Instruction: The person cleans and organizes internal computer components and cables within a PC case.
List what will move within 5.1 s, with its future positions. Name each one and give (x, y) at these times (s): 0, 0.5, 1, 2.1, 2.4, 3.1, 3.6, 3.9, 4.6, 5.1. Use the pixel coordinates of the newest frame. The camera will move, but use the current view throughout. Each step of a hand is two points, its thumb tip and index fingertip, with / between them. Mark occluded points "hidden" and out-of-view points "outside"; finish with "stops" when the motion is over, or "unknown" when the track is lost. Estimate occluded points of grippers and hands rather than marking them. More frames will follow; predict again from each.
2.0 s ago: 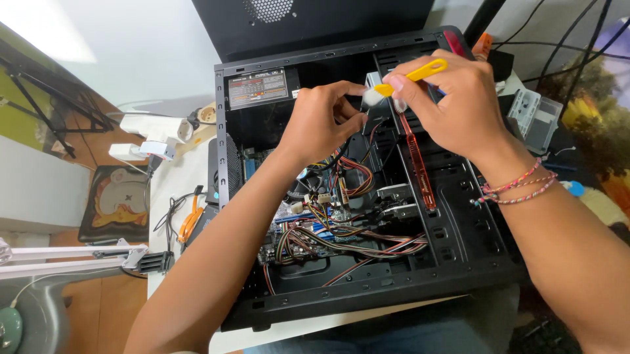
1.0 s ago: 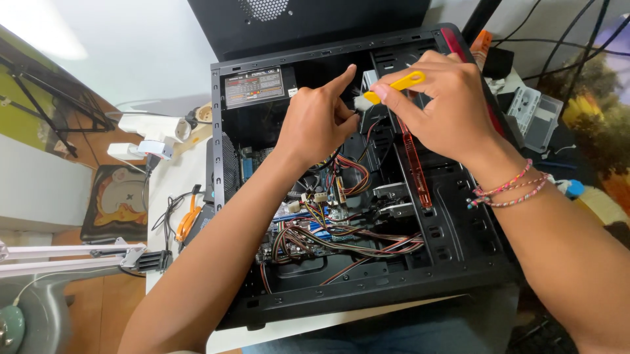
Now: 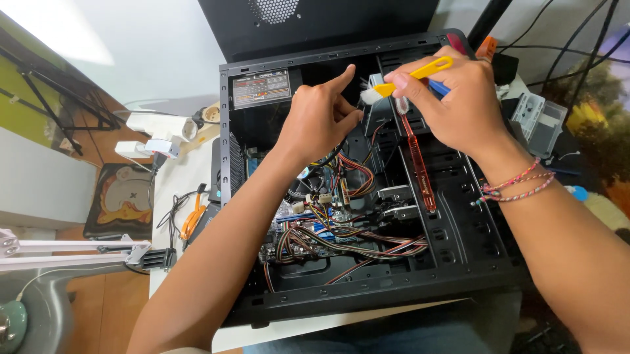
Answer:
yellow-handled paintbrush: (406, 79) (409, 79) (399, 89) (394, 86) (398, 83) (398, 79) (399, 78) (400, 81) (407, 79) (398, 91)
black SATA data cable: (337, 150) (336, 150) (350, 100) (347, 84) (345, 88) (353, 87) (353, 87) (353, 90) (357, 95) (352, 101)
left hand: (356, 118)/(351, 63) (356, 117)/(351, 64) (355, 112)/(352, 67) (339, 89)/(346, 77) (343, 93)/(351, 85) (342, 93)/(347, 86) (343, 94)/(349, 89) (342, 94)/(348, 91) (351, 100)/(352, 96) (349, 98)/(355, 91)
right hand: (398, 80)/(396, 78) (399, 81)/(399, 79) (390, 96)/(385, 89) (395, 93)/(382, 79) (395, 88)/(384, 76) (393, 77)/(387, 74) (395, 75)/(391, 73) (400, 78)/(392, 77) (403, 71)/(395, 75) (394, 84)/(388, 84)

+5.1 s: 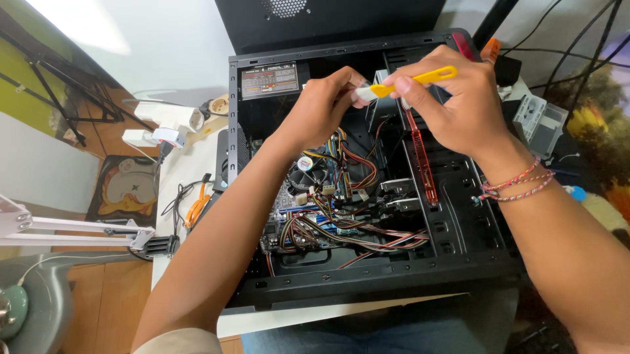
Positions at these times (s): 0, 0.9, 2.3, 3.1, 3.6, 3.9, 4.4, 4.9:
yellow-handled paintbrush: (406, 84) (438, 85) (401, 80) stops
red toothbrush: (419, 149) (419, 149) (419, 149) (419, 149) (419, 149) (419, 149) (419, 149) (412, 90)
black SATA data cable: (358, 96) (368, 88) (344, 113) (370, 92) (366, 72) (361, 60) (347, 105) (368, 96)
left hand: (356, 94)/(362, 87) (361, 93)/(367, 85) (333, 45)/(338, 26) (363, 97)/(372, 78) (359, 76)/(363, 60) (359, 66)/(356, 47) (359, 62)/(348, 32) (365, 93)/(365, 49)
right hand: (401, 78)/(395, 80) (422, 87)/(423, 75) (364, 151)/(369, 143) (365, 130)/(363, 119) (350, 112)/(344, 93) (379, 84)/(368, 71) (408, 122)/(428, 119) (409, 78)/(411, 77)

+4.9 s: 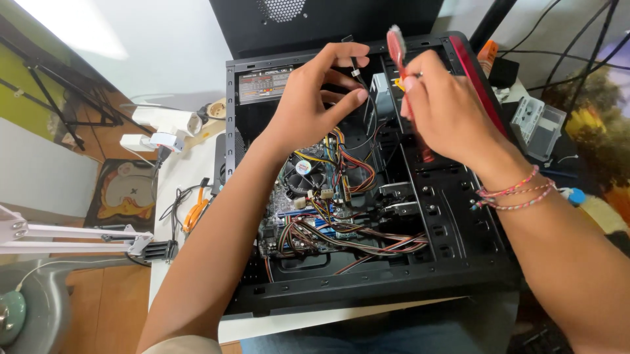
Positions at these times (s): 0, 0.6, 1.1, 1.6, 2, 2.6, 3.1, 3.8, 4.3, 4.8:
red toothbrush: (409, 93) (414, 76) (404, 88) (410, 93) (409, 95) (411, 87) (410, 91) (422, 68) (399, 103) (432, 71)
black SATA data cable: (366, 98) (366, 110) (358, 123) (358, 123) (359, 127) (359, 125) (361, 112) (364, 101) (370, 111) (407, 118)
left hand: (362, 95)/(362, 52) (369, 100)/(370, 55) (366, 108)/(375, 64) (364, 111)/(376, 56) (365, 117)/(377, 57) (363, 118)/(377, 55) (364, 121)/(378, 52) (369, 112)/(367, 55) (384, 121)/(382, 57) (369, 86)/(358, 52)
right hand: (407, 81)/(410, 79) (405, 73)/(405, 74) (398, 89)/(396, 84) (400, 91)/(401, 86) (397, 97)/(401, 94) (401, 89)/(403, 84) (398, 94)/(403, 91) (401, 80)/(419, 78) (377, 100)/(389, 91) (404, 67)/(401, 66)

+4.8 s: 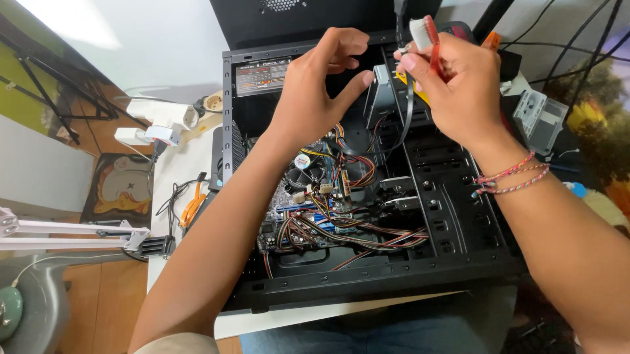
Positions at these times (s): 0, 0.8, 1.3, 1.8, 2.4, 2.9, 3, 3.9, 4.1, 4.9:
red toothbrush: (436, 61) (415, 75) (404, 95) (399, 114) (388, 110) (389, 109) (385, 131) (363, 184) (365, 184) (402, 108)
black SATA data cable: (408, 110) (385, 125) (363, 127) (346, 117) (337, 136) (336, 137) (335, 137) (332, 167) (336, 139) (378, 122)
left hand: (370, 77)/(360, 41) (359, 56)/(352, 63) (355, 53)/(351, 52) (348, 49)/(349, 45) (351, 54)/(353, 49) (350, 55)/(355, 50) (350, 54)/(353, 48) (350, 52)/(353, 43) (329, 40)/(331, 28) (335, 176)/(370, 103)
right hand: (406, 57)/(403, 56) (400, 83)/(406, 73) (395, 103)/(398, 92) (391, 122)/(390, 113) (389, 115)/(378, 106) (385, 115)/(379, 106) (385, 138)/(376, 131) (350, 198)/(328, 187) (358, 201)/(345, 190) (381, 111)/(380, 98)

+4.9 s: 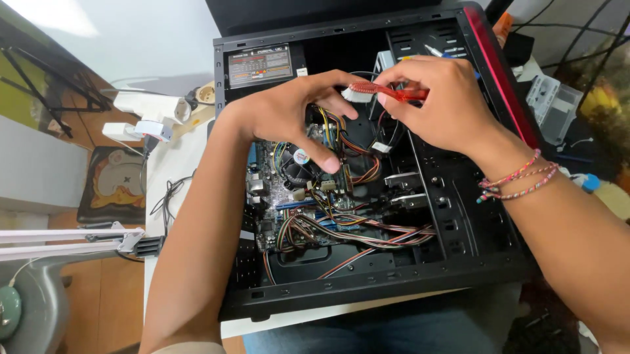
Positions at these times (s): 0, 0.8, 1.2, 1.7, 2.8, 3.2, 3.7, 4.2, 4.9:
red toothbrush: (406, 94) (422, 101) (448, 57) (443, 65) (411, 79) (410, 77) (411, 79) (410, 75) (408, 82)
black SATA data cable: (379, 110) (367, 63) (361, 67) (355, 84) (353, 94) stops
left hand: (332, 170)/(370, 90) (340, 74)/(345, 70) (348, 95)/(357, 76) (347, 118)/(371, 68) (359, 119)/(376, 65) (357, 118)/(376, 63) (358, 116)/(376, 60) (357, 117)/(376, 60) (358, 122)/(374, 56)
right hand: (383, 98)/(382, 84) (396, 106)/(385, 63) (414, 57)/(429, 46) (411, 75)/(438, 39) (405, 82)/(403, 72) (400, 81)/(400, 72) (401, 85)/(403, 77) (403, 78)/(405, 69) (400, 87)/(402, 78)

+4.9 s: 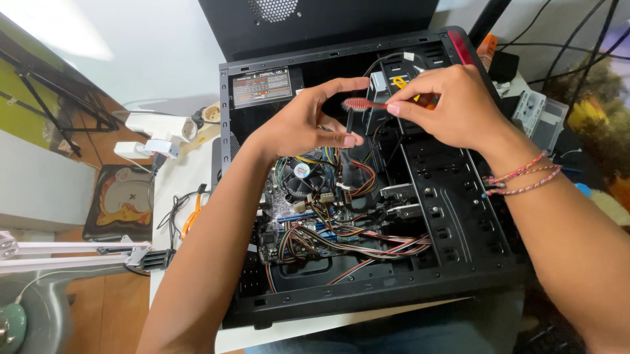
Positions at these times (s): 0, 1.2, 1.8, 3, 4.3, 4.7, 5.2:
red toothbrush: (400, 105) (397, 88) (404, 82) (412, 81) (413, 76) (405, 99) (407, 97)
black SATA data cable: (350, 118) (350, 130) (340, 132) (335, 131) (357, 138) (351, 144) (353, 146)
left hand: (354, 143)/(367, 83) (352, 96)/(364, 95) (358, 104)/(370, 93) (348, 106)/(354, 120) (366, 108)/(376, 111) (365, 114)/(371, 114) (366, 120)/(371, 119)
right hand: (392, 110)/(394, 101) (392, 92)/(397, 85) (397, 83)/(404, 78) (406, 83)/(410, 78) (407, 78)/(402, 74) (395, 101)/(398, 94) (396, 100)/(402, 97)

